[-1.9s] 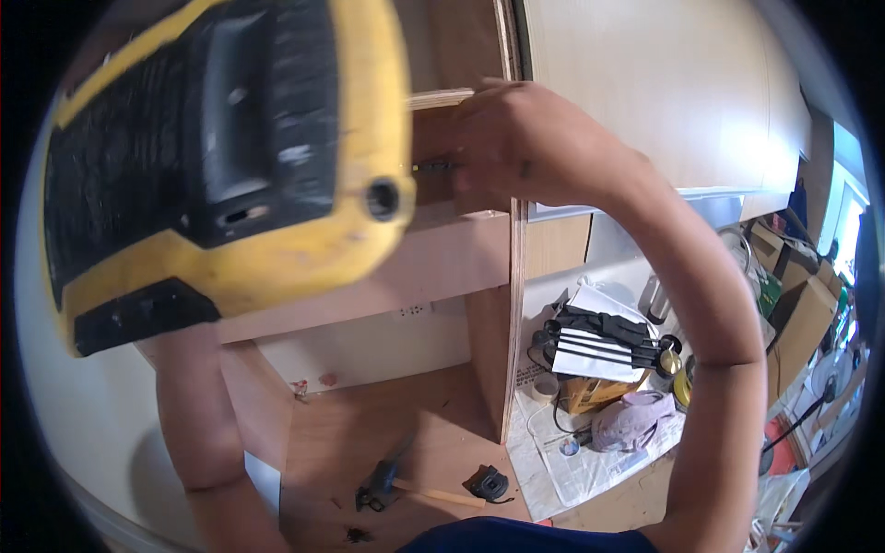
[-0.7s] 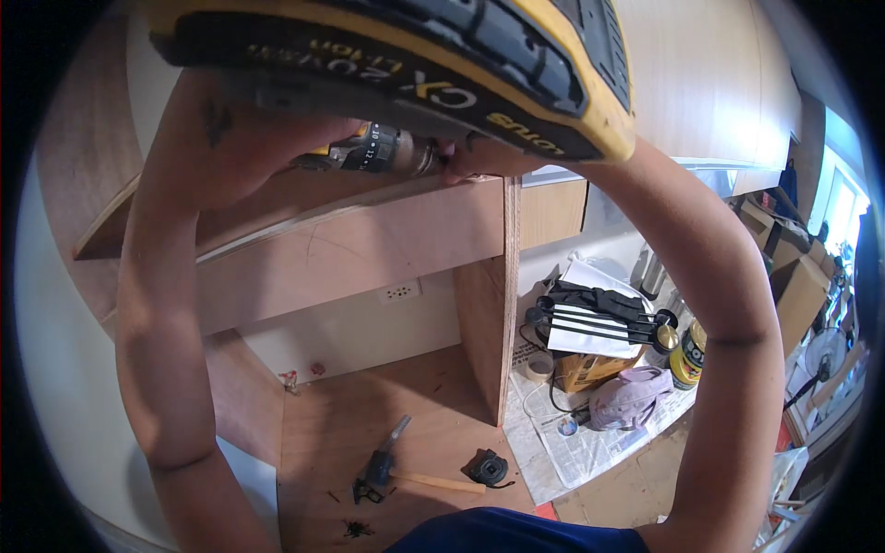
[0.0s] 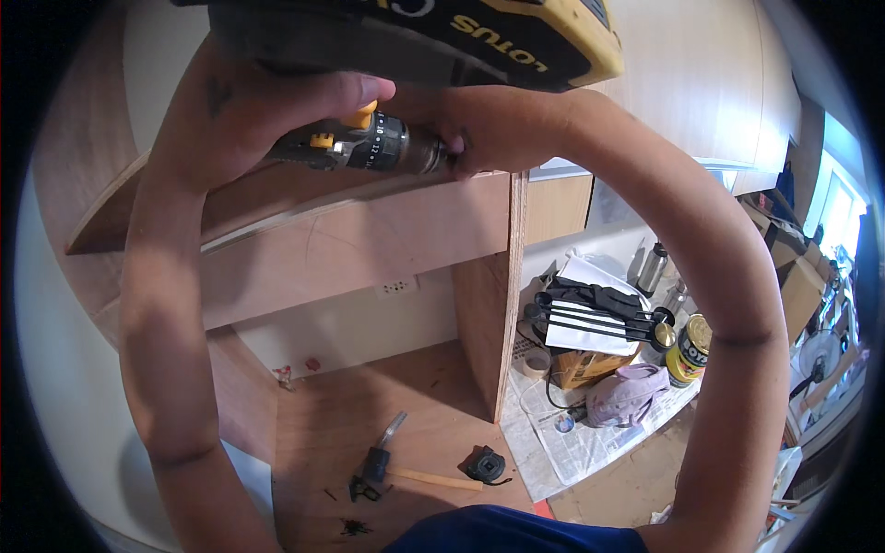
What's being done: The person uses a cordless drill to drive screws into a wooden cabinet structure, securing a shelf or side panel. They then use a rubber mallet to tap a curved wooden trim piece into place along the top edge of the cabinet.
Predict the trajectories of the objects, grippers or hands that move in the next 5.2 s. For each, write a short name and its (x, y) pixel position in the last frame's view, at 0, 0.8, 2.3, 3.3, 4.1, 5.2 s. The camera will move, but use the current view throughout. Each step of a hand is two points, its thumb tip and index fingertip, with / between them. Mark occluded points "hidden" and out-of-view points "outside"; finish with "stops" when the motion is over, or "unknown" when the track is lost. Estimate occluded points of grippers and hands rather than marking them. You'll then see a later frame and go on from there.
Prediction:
yellow and grey cordless drill: (353, 97) (330, 146) (337, 153) (351, 149) (332, 97) (306, 111)
left hand: (331, 108)/(338, 65) (366, 132)/(376, 91) (369, 172)/(375, 130) (362, 169)/(365, 125) (323, 115)/(324, 86) (278, 105)/(284, 65)
right hand: (463, 170)/(397, 129) (483, 158)/(475, 161) (494, 189)/(481, 172) (495, 159)/(464, 152) (484, 143)/(454, 141) (470, 144)/(460, 136)

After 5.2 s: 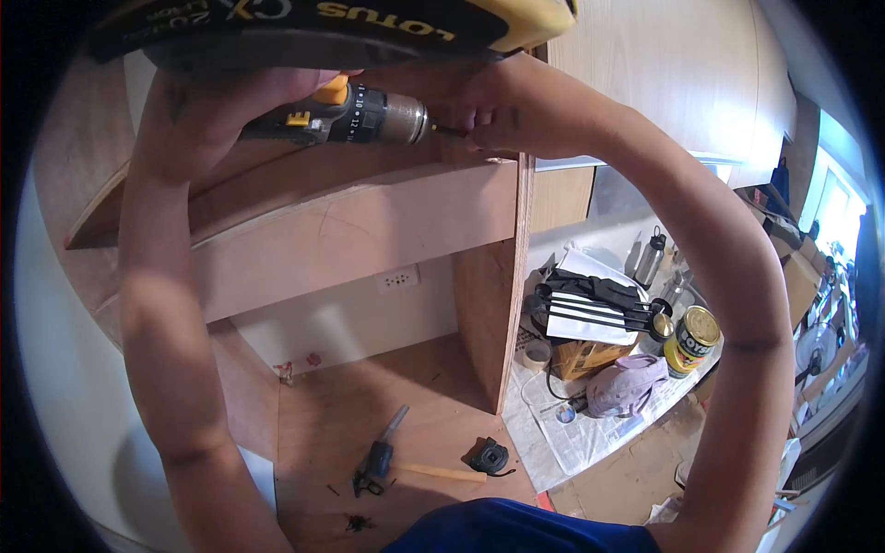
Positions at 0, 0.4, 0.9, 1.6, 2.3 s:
yellow and grey cordless drill: (325, 97) (341, 104) (357, 110) (373, 103) (398, 99)
left hand: (298, 89)/(305, 51) (292, 91)/(289, 53) (355, 76)/(366, 36) (369, 71)/(408, 22) (410, 63)/(420, 32)
right hand: (479, 134)/(469, 127) (482, 142)/(455, 126) (485, 148)/(483, 141) (486, 141)/(479, 139) (465, 122)/(412, 77)

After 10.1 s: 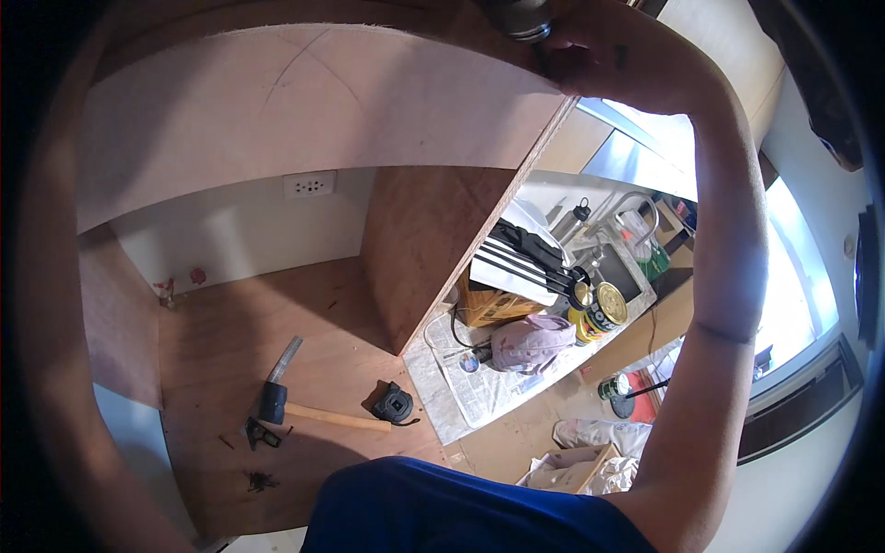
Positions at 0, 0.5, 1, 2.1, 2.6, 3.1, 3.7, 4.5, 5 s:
yellow and grey cordless drill: (519, 17) (521, 21) (525, 26) (545, 43) (550, 49) (548, 36) outside outside outside
left hand: outside outside outside (560, 8)/(542, 30) (535, 26)/(527, 51) (470, 18)/(482, 44) outside outside outside
right hand: (568, 85)/(555, 66) (571, 83)/(566, 69) (571, 82)/(563, 68) (561, 74)/(564, 70) (563, 72)/(550, 58) (576, 79)/(562, 72) (489, 205)/(416, 191) (488, 155)/(485, 153) (486, 147)/(466, 169)

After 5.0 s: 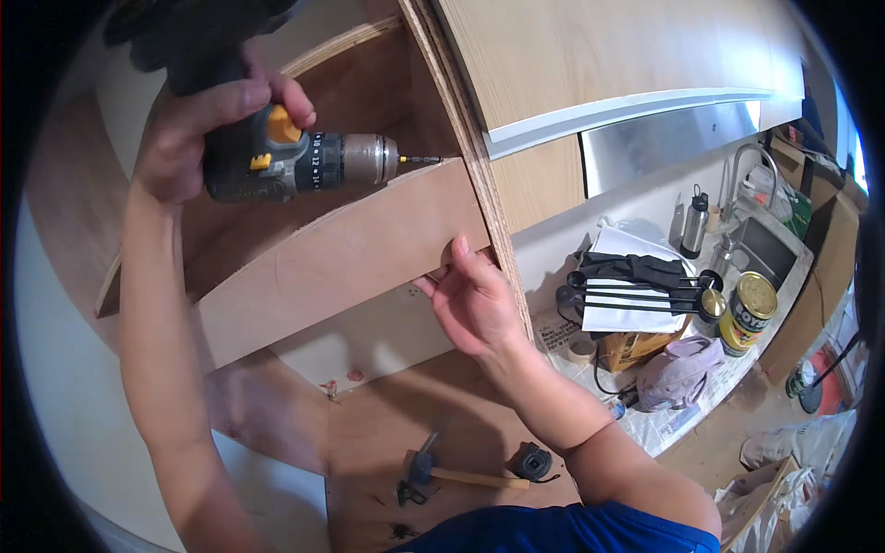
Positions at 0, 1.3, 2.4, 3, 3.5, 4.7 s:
yellow and grey cordless drill: (270, 138) (277, 140) (269, 150) (179, 253) (439, 512) (430, 466)
left hand: (256, 88)/(264, 89) (280, 63)/(297, 72) (271, 79)/(276, 81) (150, 199)/(181, 200) (431, 508)/(444, 498) (430, 470)/(437, 443)
right hand: (466, 235)/(457, 263) (464, 229)/(447, 221) (457, 227)/(436, 210) (440, 310)/(423, 287) (456, 437)/(424, 461) (437, 438)/(433, 417)

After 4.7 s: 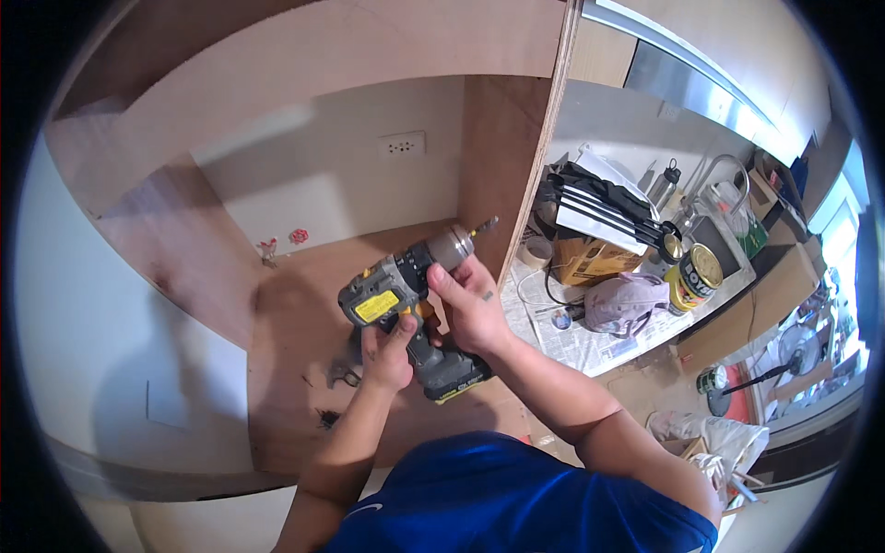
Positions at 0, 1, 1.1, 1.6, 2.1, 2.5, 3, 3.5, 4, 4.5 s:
yellow and grey cordless drill: (408, 311) (445, 170) (442, 169) (433, 162) (429, 161) (417, 158) (419, 168) (345, 346) (254, 328) (163, 262)
left hand: (408, 315)/(411, 291) (462, 158)/(459, 153) (463, 156)/(458, 150) (459, 158)/(459, 144) (450, 161)/(450, 151) (437, 161)/(438, 147) (441, 170)/(439, 155) (362, 340)/(356, 328) (271, 360)/(222, 318) (121, 222)/(119, 215)
right hand: (432, 267)/(423, 250) (495, 90)/(462, 114) (494, 90)/(461, 118) (535, 146)/(549, 127) (516, 159)/(534, 133) (544, 125)/(528, 109) (535, 79)/(517, 75) (433, 339)/(428, 337) (265, 365)/(260, 328) (155, 253)/(154, 248)

